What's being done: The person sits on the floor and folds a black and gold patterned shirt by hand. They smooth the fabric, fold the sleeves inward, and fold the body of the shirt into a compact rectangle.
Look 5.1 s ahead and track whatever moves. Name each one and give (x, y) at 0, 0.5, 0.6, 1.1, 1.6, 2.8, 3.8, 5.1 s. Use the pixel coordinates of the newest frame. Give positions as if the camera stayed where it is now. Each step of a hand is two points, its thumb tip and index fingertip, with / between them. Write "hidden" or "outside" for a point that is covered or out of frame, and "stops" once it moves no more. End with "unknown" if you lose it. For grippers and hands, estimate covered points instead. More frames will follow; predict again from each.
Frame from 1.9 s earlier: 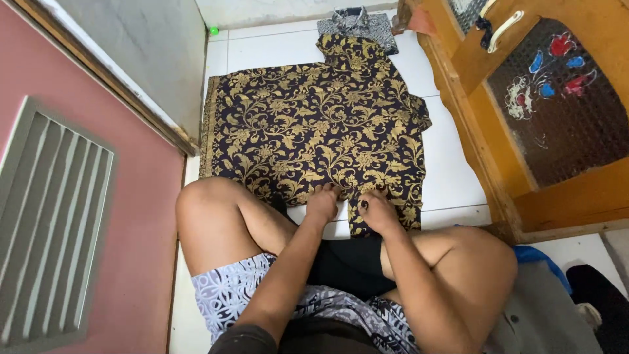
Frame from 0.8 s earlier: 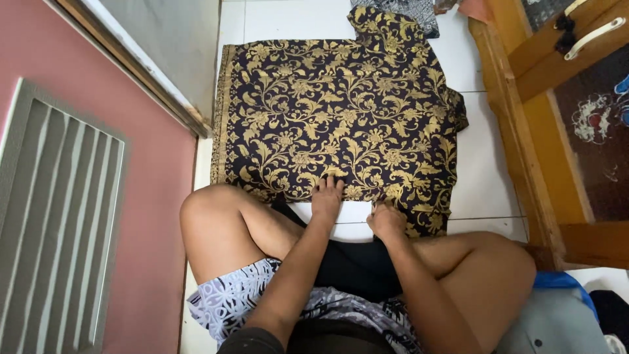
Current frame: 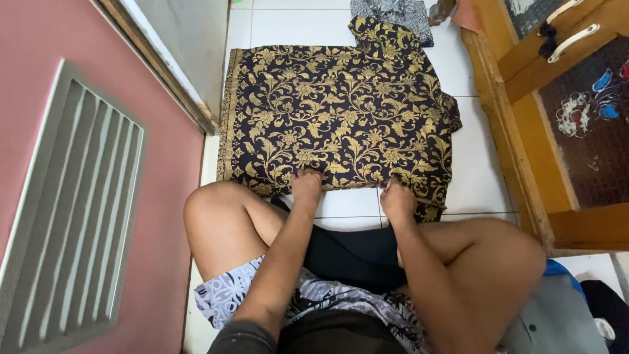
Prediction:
black and gold patterned shirt: (341, 118) (342, 116) (340, 115) (342, 97) (343, 95) (356, 101) (353, 98) (347, 102)
left hand: (314, 185)/(317, 187) (304, 186)/(305, 186) (301, 181)/(301, 180) (275, 151)/(277, 154) (278, 131)/(281, 123) (345, 159)/(349, 153) (360, 142)/(359, 127) (261, 147)/(257, 140)
right hand: (383, 195)/(386, 195) (396, 191)/(397, 188) (399, 192)/(399, 188) (410, 145)/(408, 141) (398, 134)/(399, 129) (439, 167)/(434, 162) (446, 156)/(448, 166) (377, 162)/(377, 149)

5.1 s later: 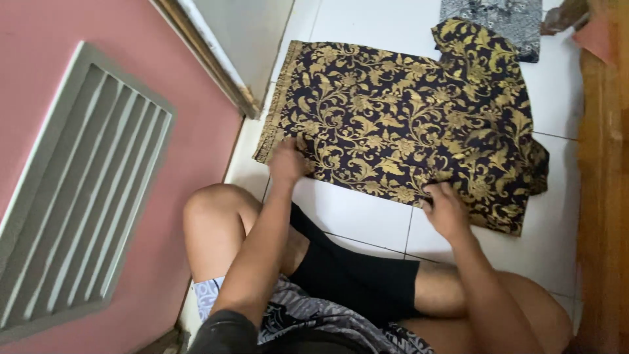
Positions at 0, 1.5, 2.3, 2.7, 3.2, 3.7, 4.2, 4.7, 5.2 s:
left hand: (300, 158)/(298, 148) (334, 156)/(329, 139) (346, 148)/(338, 127) (380, 186)/(377, 161) (385, 191)/(386, 169) (387, 194)/(385, 169) (366, 198)/(368, 177) (354, 216)/(359, 205) (367, 203)/(374, 188)
right hand: (424, 203)/(427, 189) (350, 170)/(358, 149) (366, 170)/(373, 149) (442, 206)/(443, 200) (406, 184)/(394, 182) (488, 192)/(476, 189) (470, 200)/(465, 196) (427, 225)/(426, 219) (432, 213)/(433, 203)

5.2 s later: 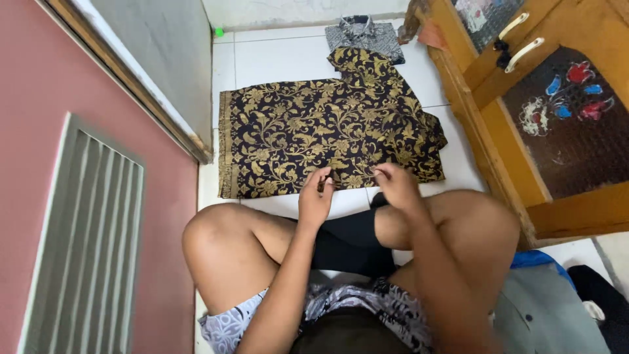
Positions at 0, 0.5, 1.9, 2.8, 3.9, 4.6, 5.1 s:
left hand: (328, 183)/(329, 171) (308, 177)/(305, 170) (372, 168)/(374, 159) (394, 123)/(384, 122) (380, 157)/(373, 143) (377, 158)/(372, 140) (382, 129)/(376, 111)
right hand: (376, 173)/(375, 169) (392, 159)/(388, 158) (419, 163)/(413, 160) (417, 170)/(419, 167) (401, 157)/(415, 142) (417, 151)/(425, 138) (418, 153)/(415, 154)

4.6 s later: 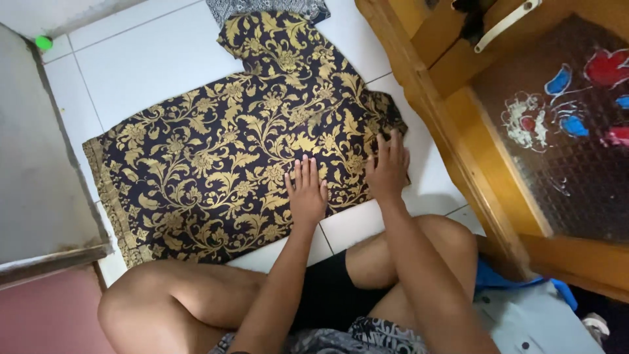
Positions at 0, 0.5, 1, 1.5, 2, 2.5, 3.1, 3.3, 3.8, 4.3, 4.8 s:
left hand: (323, 181)/(312, 159) (320, 136)/(308, 112) (336, 148)/(335, 137) (313, 201)/(307, 191) (321, 207)/(306, 188) (332, 185)/(326, 164) (329, 187)/(318, 166) (329, 188)/(317, 166) (328, 189)/(316, 168) (328, 188)/(318, 165) (322, 192)/(314, 170)
right hand: (372, 157)/(379, 139) (374, 157)/(370, 156) (386, 152)/(381, 150) (385, 164)/(397, 158) (384, 181)/(390, 165) (352, 164)/(352, 147) (350, 165)/(359, 142) (341, 167)/(351, 142) (361, 163)/(374, 143) (347, 169)/(355, 146) (360, 165)/(372, 146)

